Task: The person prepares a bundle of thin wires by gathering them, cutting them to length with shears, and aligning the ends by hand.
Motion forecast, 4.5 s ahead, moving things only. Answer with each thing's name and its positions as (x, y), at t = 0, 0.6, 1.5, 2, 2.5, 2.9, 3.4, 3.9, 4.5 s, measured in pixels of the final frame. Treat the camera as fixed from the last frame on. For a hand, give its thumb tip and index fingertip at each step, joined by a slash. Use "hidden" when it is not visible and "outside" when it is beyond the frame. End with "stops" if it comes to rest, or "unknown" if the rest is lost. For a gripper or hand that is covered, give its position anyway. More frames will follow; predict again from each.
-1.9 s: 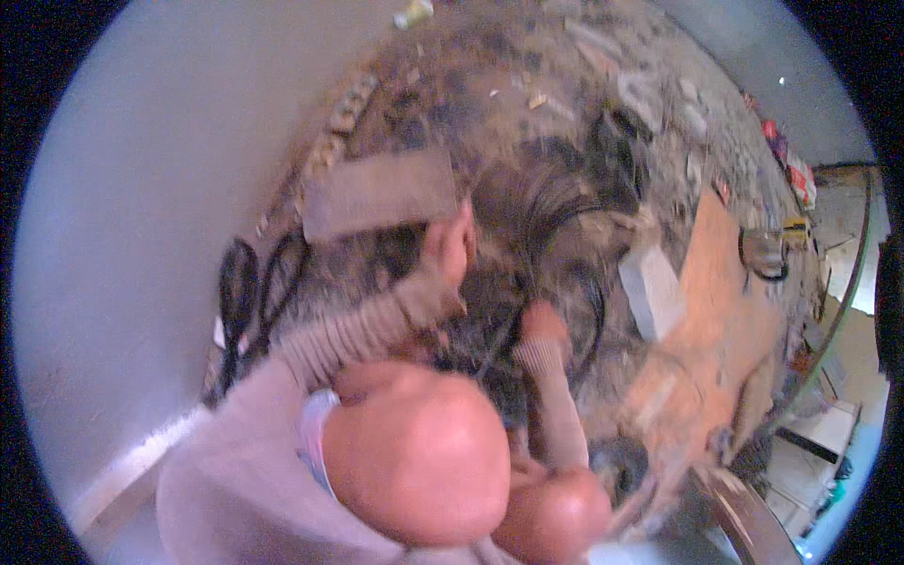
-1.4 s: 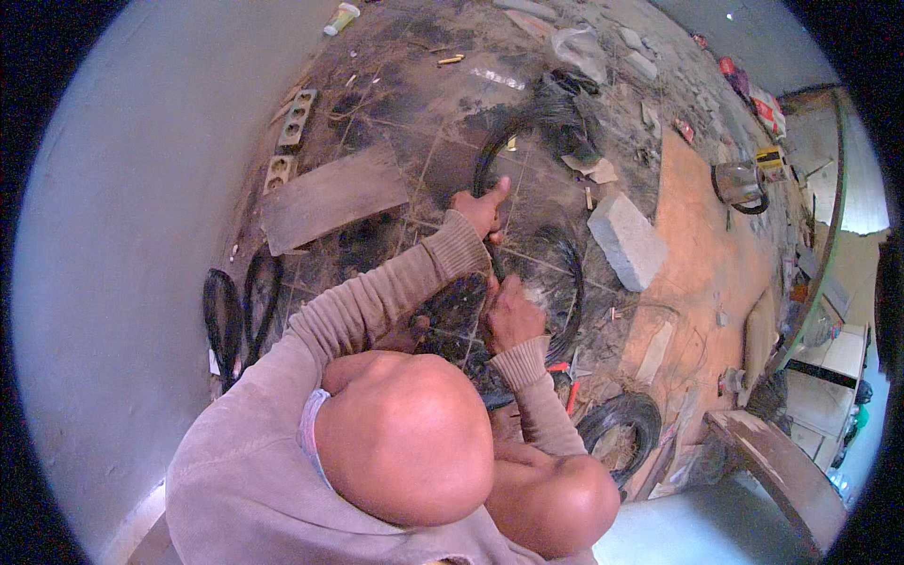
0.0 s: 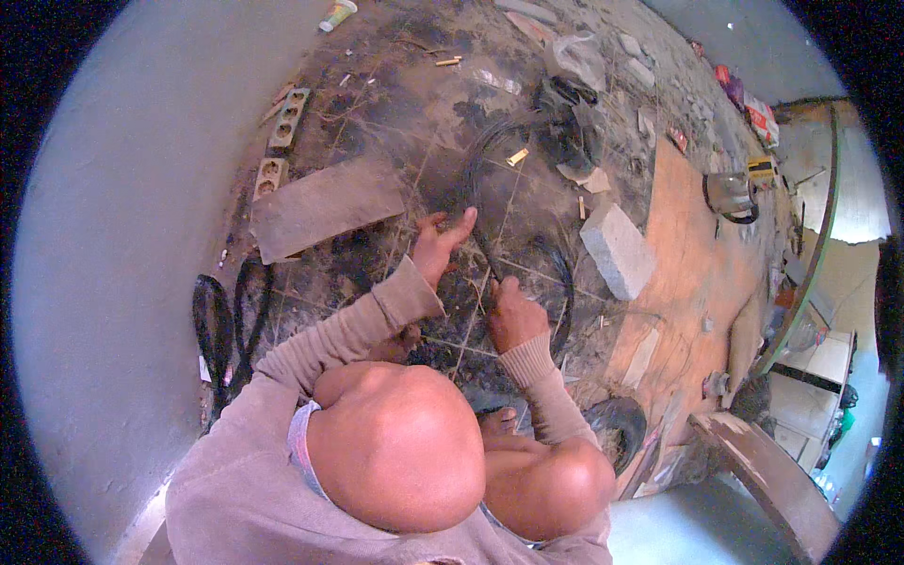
bundle of thin black wires: (473, 212) (462, 229) (528, 198) (523, 216) (506, 192) (536, 261) (516, 260) (516, 268) (514, 255)
left hand: (463, 207)/(450, 216) (492, 138)/(461, 179) (513, 105)/(508, 168) (545, 113)/(526, 169) (499, 115)/(490, 175) (536, 154)/(517, 225) (523, 150)/(518, 191) (532, 156)/(515, 213) (571, 196)/(544, 223)
right hand: (492, 292)/(506, 298) (519, 315)/(531, 308) (512, 258)/(515, 276) (523, 280)/(512, 291) (552, 326)/(581, 299) (545, 302)/(514, 321) (516, 304)/(520, 315) (516, 299)/(510, 299) (505, 292)/(500, 283)

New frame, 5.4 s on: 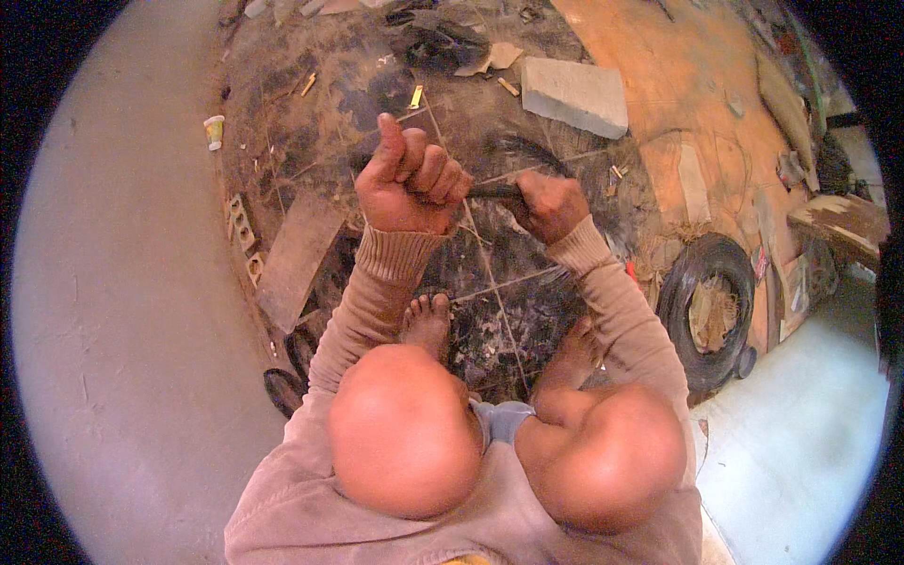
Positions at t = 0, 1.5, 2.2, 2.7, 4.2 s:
bundle of thin black wires: (459, 189) (471, 131) (385, 154) (404, 145) (357, 171)
left hand: (372, 120)/(398, 178) (499, 77)/(495, 126) (260, 56)/(314, 119) (366, 87)/(403, 139) (274, 129)/(350, 168)
right hand: (512, 198)/(523, 191) (422, 203)/(424, 196) (435, 209)/(424, 190) (439, 201)/(447, 195) (437, 216)/(455, 204)

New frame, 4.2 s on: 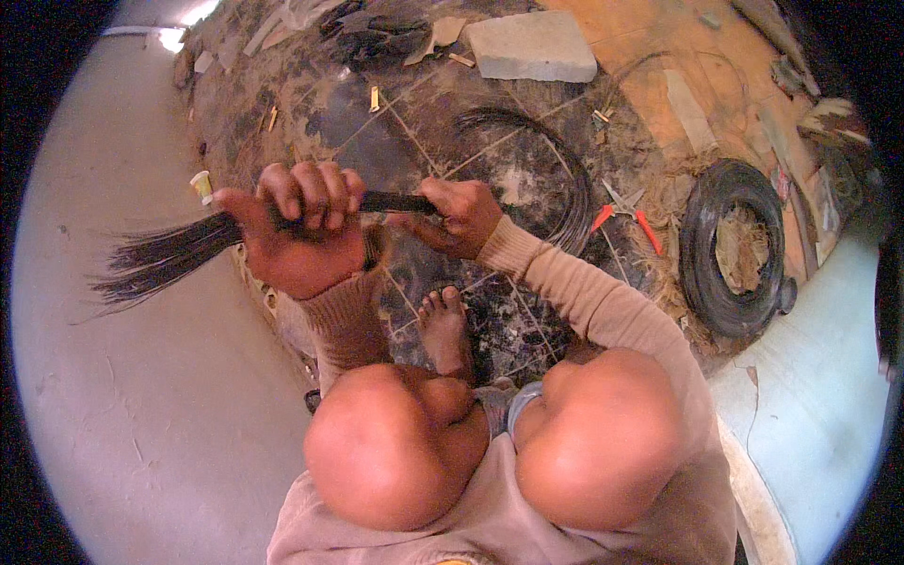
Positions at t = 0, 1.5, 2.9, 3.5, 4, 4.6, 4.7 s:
bundle of thin black wires: (304, 209) (310, 176) (296, 196) (280, 204) (319, 218) (311, 216) (319, 215)
left hand: (204, 211)/(280, 219) (310, 166)/(361, 149) (237, 180)/(286, 204) (262, 177)/(309, 209) (338, 189)/(365, 219) (283, 170)/(320, 209) (226, 175)/(263, 209)
right hand: (408, 219)/(426, 201) (420, 201)/(422, 186) (416, 201)/(442, 180) (435, 178)/(451, 128) (473, 166)/(487, 150) (427, 237)/(450, 223) (431, 245)/(460, 231)

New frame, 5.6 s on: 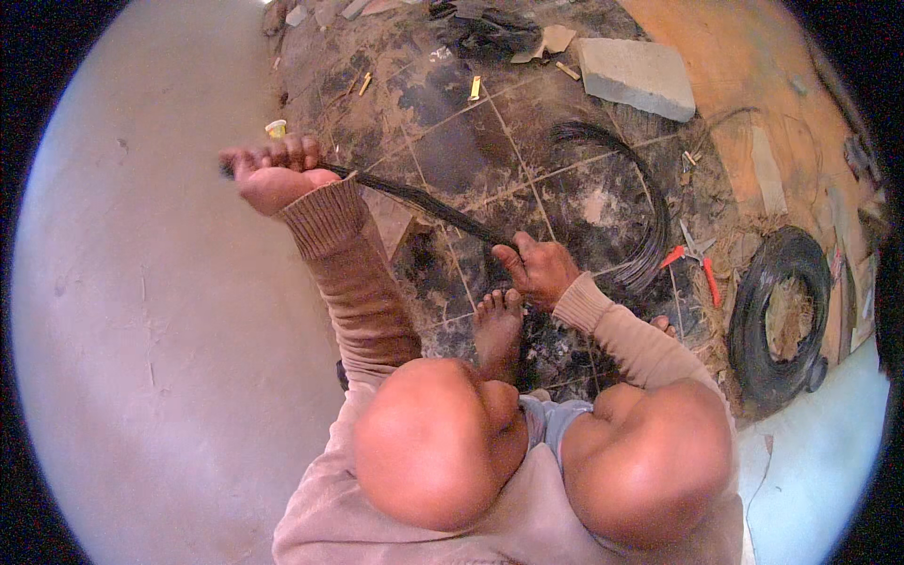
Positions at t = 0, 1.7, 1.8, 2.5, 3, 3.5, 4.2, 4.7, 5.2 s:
bundle of thin black wires: (388, 186) (416, 195) (410, 197) (372, 216) (442, 191) (490, 206) (471, 188) (482, 180) (467, 175)
left hand: (222, 155)/(264, 166) (372, 156)/(408, 188) (371, 158)/(408, 186) (351, 178)/(391, 232) (436, 140)/(443, 185) (502, 189)/(505, 204) (481, 185)/(478, 222) (459, 138)/(467, 184) (457, 195)/(484, 198)
right hand: (495, 253)/(520, 256) (485, 253)/(491, 241) (488, 251)/(495, 240) (492, 251)/(496, 241) (497, 256)/(505, 245) (509, 247)/(509, 274) (512, 257)/(513, 282) (536, 271)/(540, 294) unknown

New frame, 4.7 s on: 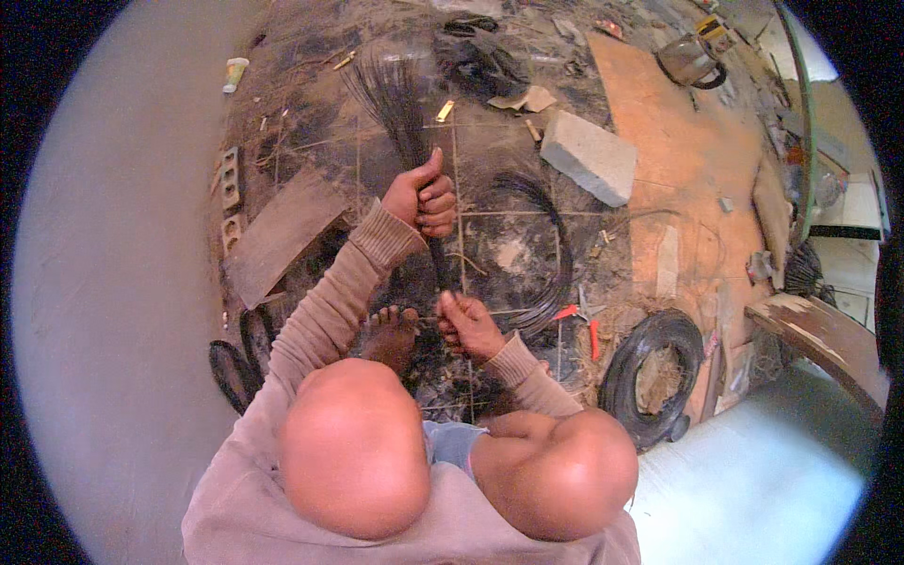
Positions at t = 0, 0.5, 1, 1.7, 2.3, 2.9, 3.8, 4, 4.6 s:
bundle of thin black wires: (427, 198) (411, 187) (397, 179) (432, 169) (540, 35) (413, 185) (420, 183) (412, 182) (572, 27)
left hand: (432, 152)/(420, 197) (387, 202)/(410, 213) (412, 151)/(428, 170) (435, 115)/(445, 134) (388, 112)/(438, 128) (419, 201)/(447, 217) (427, 134)/(412, 166) (419, 130)/(404, 157) (368, 113)/(401, 118)
right hand: (440, 296)/(435, 318) (850, 255)/(840, 200) (451, 263)/(464, 266) (458, 254)/(453, 266) (569, 145)/(556, 149) (454, 258)/(466, 259) (457, 281)/(459, 291) (451, 280)/(459, 277) (575, 135)/(572, 148)

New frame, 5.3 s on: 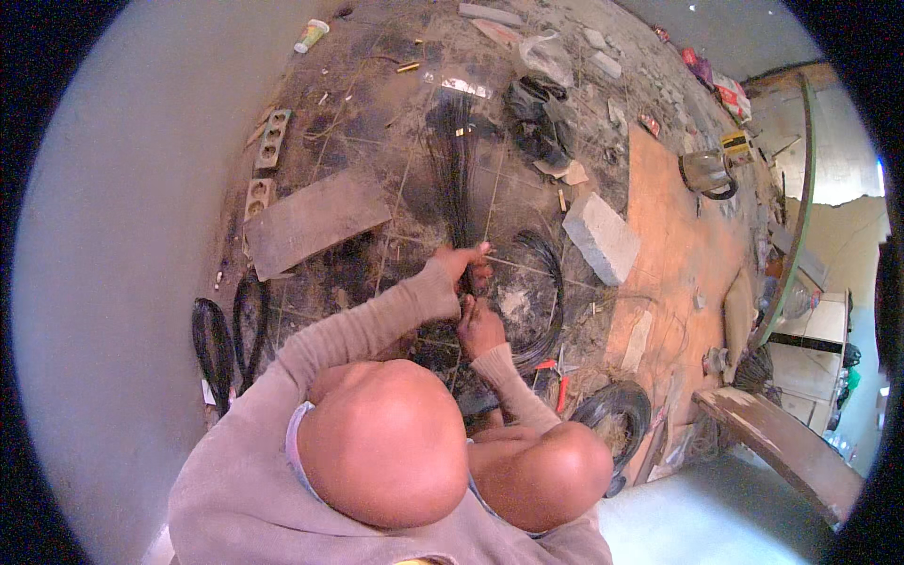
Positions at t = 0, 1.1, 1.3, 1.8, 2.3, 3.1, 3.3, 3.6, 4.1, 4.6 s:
bundle of thin black wires: (460, 219) (487, 191) (492, 179) (486, 213) (493, 212) (592, 274) (642, 304) (607, 303) (603, 292) (479, 244)
left hand: (484, 227)/(488, 247) (540, 295)/(531, 288) (522, 303)/(537, 287) (554, 209)/(543, 201) (552, 182)/(537, 225) (530, 178)/(552, 222) (531, 248)/(572, 292) (509, 363)/(508, 382) (516, 284)/(507, 257) (471, 307)/(477, 319)
right hand: (466, 306)/(474, 310) (526, 301)/(540, 279) (497, 284)/(502, 282) (475, 267)/(478, 258) (475, 278)/(502, 249) (657, 298)/(631, 272) (695, 289)/(658, 309) (589, 262)/(575, 285) (579, 251)/(569, 281) (469, 270)/(480, 261)

